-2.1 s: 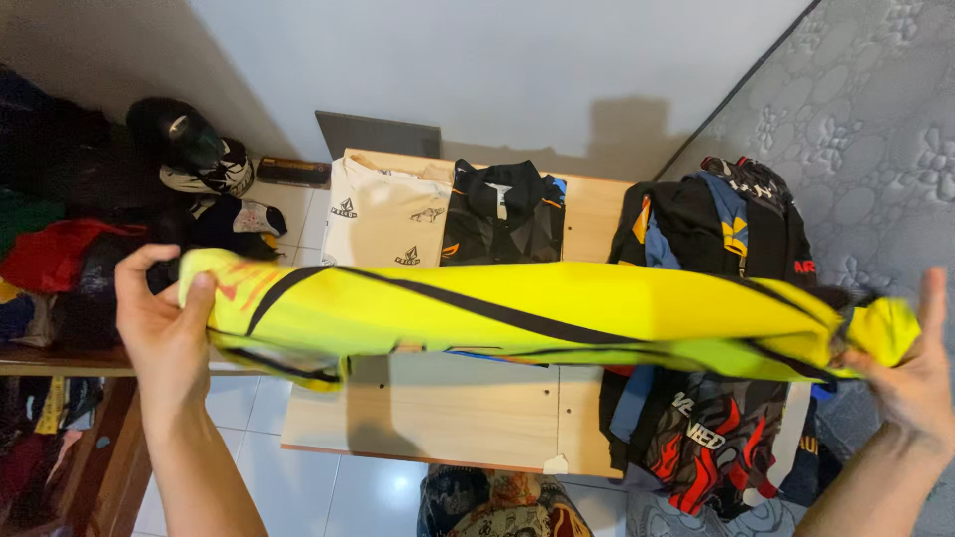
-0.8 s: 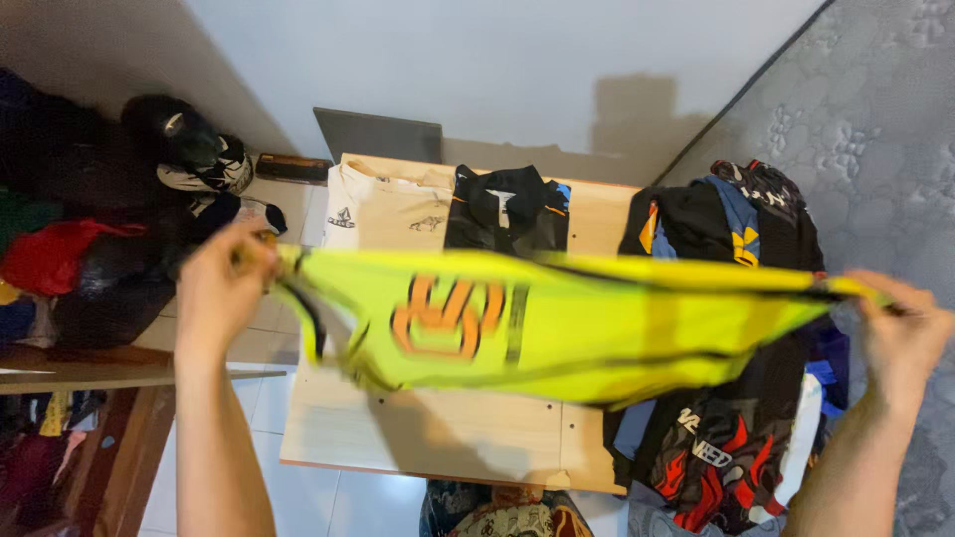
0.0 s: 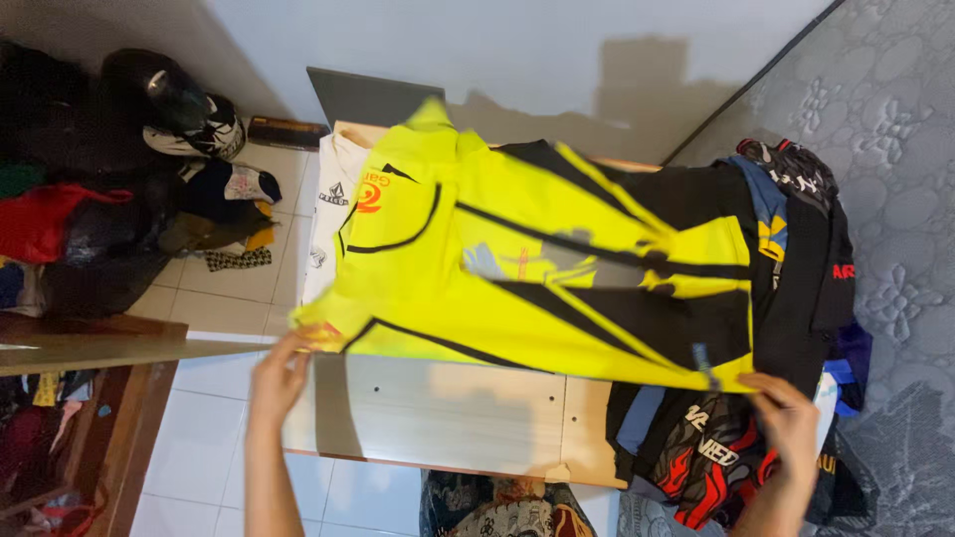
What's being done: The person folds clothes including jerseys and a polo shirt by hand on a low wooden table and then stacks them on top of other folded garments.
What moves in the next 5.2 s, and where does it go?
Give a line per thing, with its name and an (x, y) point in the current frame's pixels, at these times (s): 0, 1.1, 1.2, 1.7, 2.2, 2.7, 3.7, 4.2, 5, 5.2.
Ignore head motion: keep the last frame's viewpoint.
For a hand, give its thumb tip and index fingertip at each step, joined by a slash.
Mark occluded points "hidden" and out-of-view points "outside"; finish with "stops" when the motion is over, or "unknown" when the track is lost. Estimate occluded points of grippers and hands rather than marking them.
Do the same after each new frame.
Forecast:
neon yellow jersey: (530, 276) (523, 332) (519, 329) (519, 329) (513, 339) (518, 335) (527, 391) (533, 388) (557, 392) (567, 393)
left hand: (305, 348)/(304, 342) (321, 382)/(318, 381) (339, 358)/(344, 355) (389, 227)/(387, 213) (400, 171)/(360, 145) (372, 143)/(362, 126) (321, 381)/(332, 372) (338, 387)/(335, 404) (365, 406)/(345, 426) (385, 363)/(384, 358)
right hand: (753, 393)/(746, 379) (712, 447)/(731, 420) (694, 417)/(711, 392) (668, 297)/(685, 273) (687, 280)/(728, 256) (717, 290)/(741, 293) (746, 437)/(731, 404) (425, 394)/(431, 379) (479, 419)/(468, 396) (475, 403)/(482, 371)

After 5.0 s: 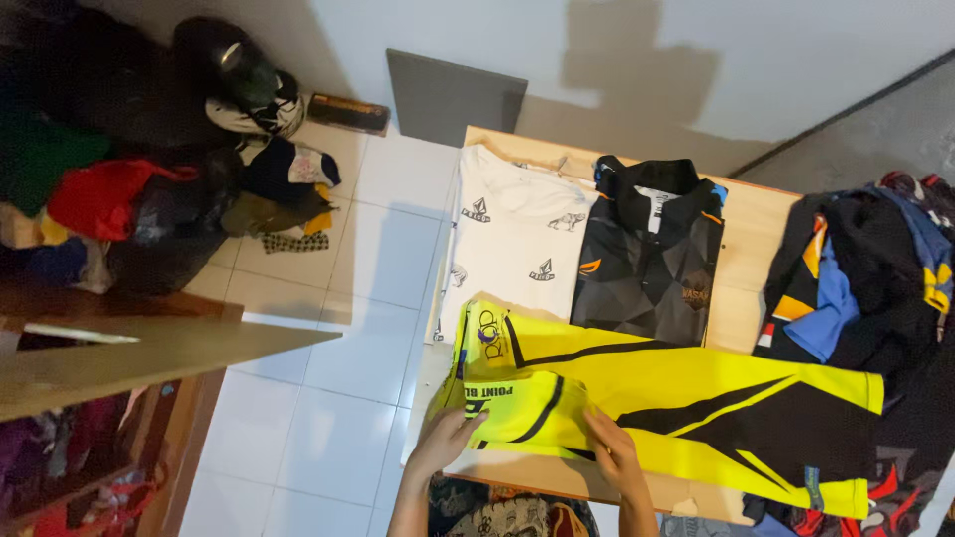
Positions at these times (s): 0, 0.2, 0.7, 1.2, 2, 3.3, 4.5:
neon yellow jersey: (657, 410) (668, 413) (660, 405) (662, 406) (665, 403) (713, 414) (729, 423)
left hand: (485, 416)/(461, 433) (505, 373)/(495, 366) (484, 322)/(473, 325) (488, 305)/(471, 289) (514, 347)/(519, 311) (752, 377)/(751, 345) (683, 403)/(684, 384)
right hand: (594, 435)/(586, 412) (589, 419)/(598, 387) (541, 421)/(557, 393) (487, 456)/(505, 398) (533, 450)/(512, 425) (764, 493)/(797, 493) (662, 477)/(648, 473)

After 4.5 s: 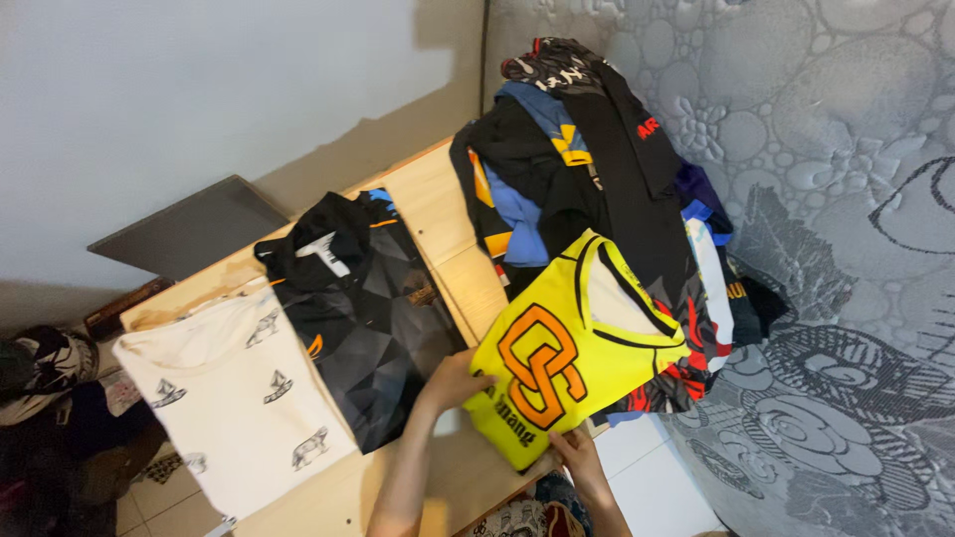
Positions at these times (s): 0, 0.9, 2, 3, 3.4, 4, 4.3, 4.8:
neon yellow jersey: (567, 346) (511, 469) (394, 303) (391, 305) (379, 312) stops
left hand: (493, 380)/(490, 359) (421, 525)/(430, 461) (393, 399)/(383, 379) (389, 407)/(360, 403) (446, 367)/(426, 347) (444, 372)/(417, 352) (445, 373)/(407, 359) (446, 374)/(411, 359)
right hand: (553, 431)/(546, 434) (616, 431)/(607, 410) (503, 349)/(495, 308) (494, 365)/(495, 335) (452, 370)/(439, 347) (453, 370)/(443, 338) (455, 369)/(450, 334) (458, 368)/(457, 332)

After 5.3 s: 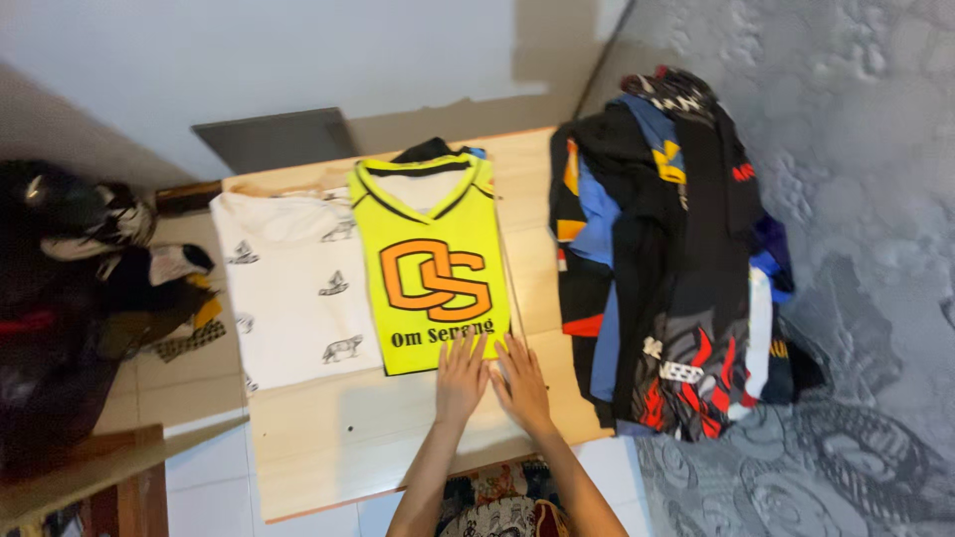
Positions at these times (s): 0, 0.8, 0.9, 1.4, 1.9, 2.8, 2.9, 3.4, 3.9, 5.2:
black jersey with red flames: (712, 254) (712, 254) (712, 254) (735, 272) (744, 251) (710, 300) (681, 331) (728, 374) (489, 264) (499, 351)
left hand: (488, 363)/(484, 335) (488, 372)/(489, 346) (495, 378)/(495, 353) (596, 416)/(608, 395) (725, 371)/(772, 366) (666, 309)/(660, 295) (659, 371)/(654, 339) (527, 421)/(524, 401) (240, 372)/(233, 380) (387, 384)/(361, 380)
right hand: (491, 374)/(499, 343) (510, 408)/(515, 382) (514, 409)/(518, 386) (661, 409)/(675, 396) (705, 433)/(708, 415) (870, 404)/(865, 387) (920, 374)/(907, 373) outside (939, 247)/(929, 246) (639, 356)/(632, 331)

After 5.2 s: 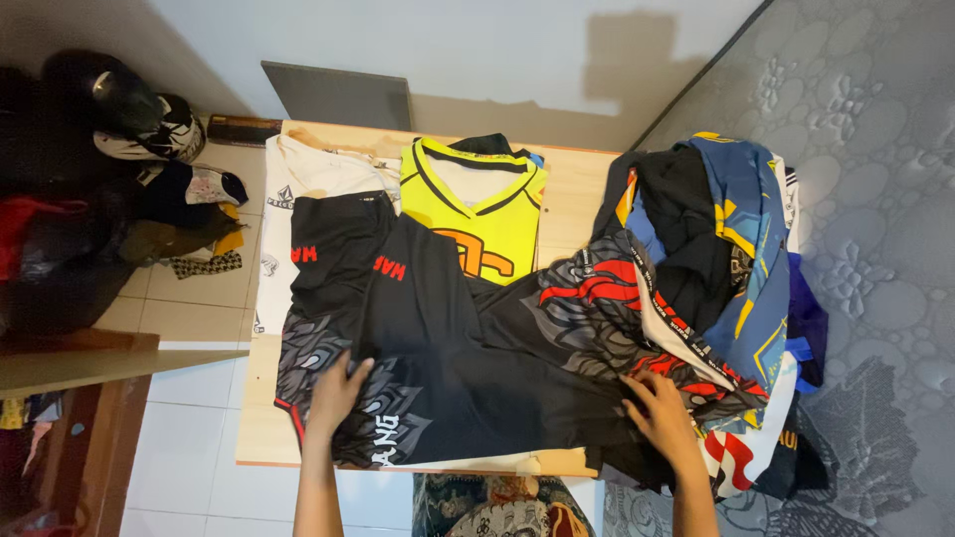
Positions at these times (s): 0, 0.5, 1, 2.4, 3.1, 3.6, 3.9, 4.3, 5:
black jersey with red flames: (485, 358) (489, 347) (467, 353) (497, 336) (484, 347) (482, 341) (487, 374) (482, 341) (526, 267)
left hand: (367, 358)/(345, 347) (326, 463)/(334, 454) (165, 480)/(185, 440) (269, 407)/(272, 387) (301, 404)/(305, 413) (248, 413)/(253, 405) (232, 432)/(237, 422) (270, 352)/(273, 343) (233, 382)/(242, 359)
right hand: (625, 403)/(624, 376) (548, 406)/(539, 364) (752, 409)/(751, 393) (742, 430)/(757, 407) (679, 402)/(707, 384) (750, 422)/(762, 403) (747, 472)/(762, 440) (778, 339)/(777, 326) (944, 400)/(919, 394)

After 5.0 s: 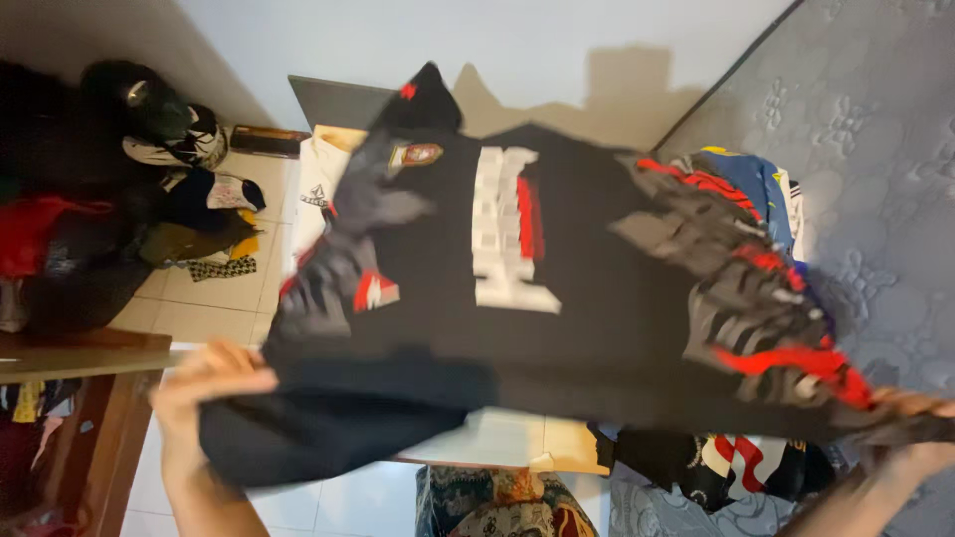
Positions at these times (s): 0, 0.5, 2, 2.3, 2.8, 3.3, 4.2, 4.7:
black jersey with red flames: (537, 283) (526, 319) (522, 324) (529, 308) (522, 318) (516, 318) (487, 351) (511, 254)
left hand: (257, 401)/(265, 378) (317, 491)/(336, 474) (303, 321)/(311, 306) (317, 320)/(320, 312) (323, 337)/(319, 343) (250, 345)/(254, 344) (146, 403)/(128, 392) (150, 178)/(144, 169)
right hand: (940, 403)/(916, 398) (766, 441)/(770, 444) (786, 377)/(780, 363) (762, 352)/(737, 332) (724, 419)/(737, 401) (781, 400)/(809, 392) (862, 407)/(880, 387) (862, 289)/(870, 280)

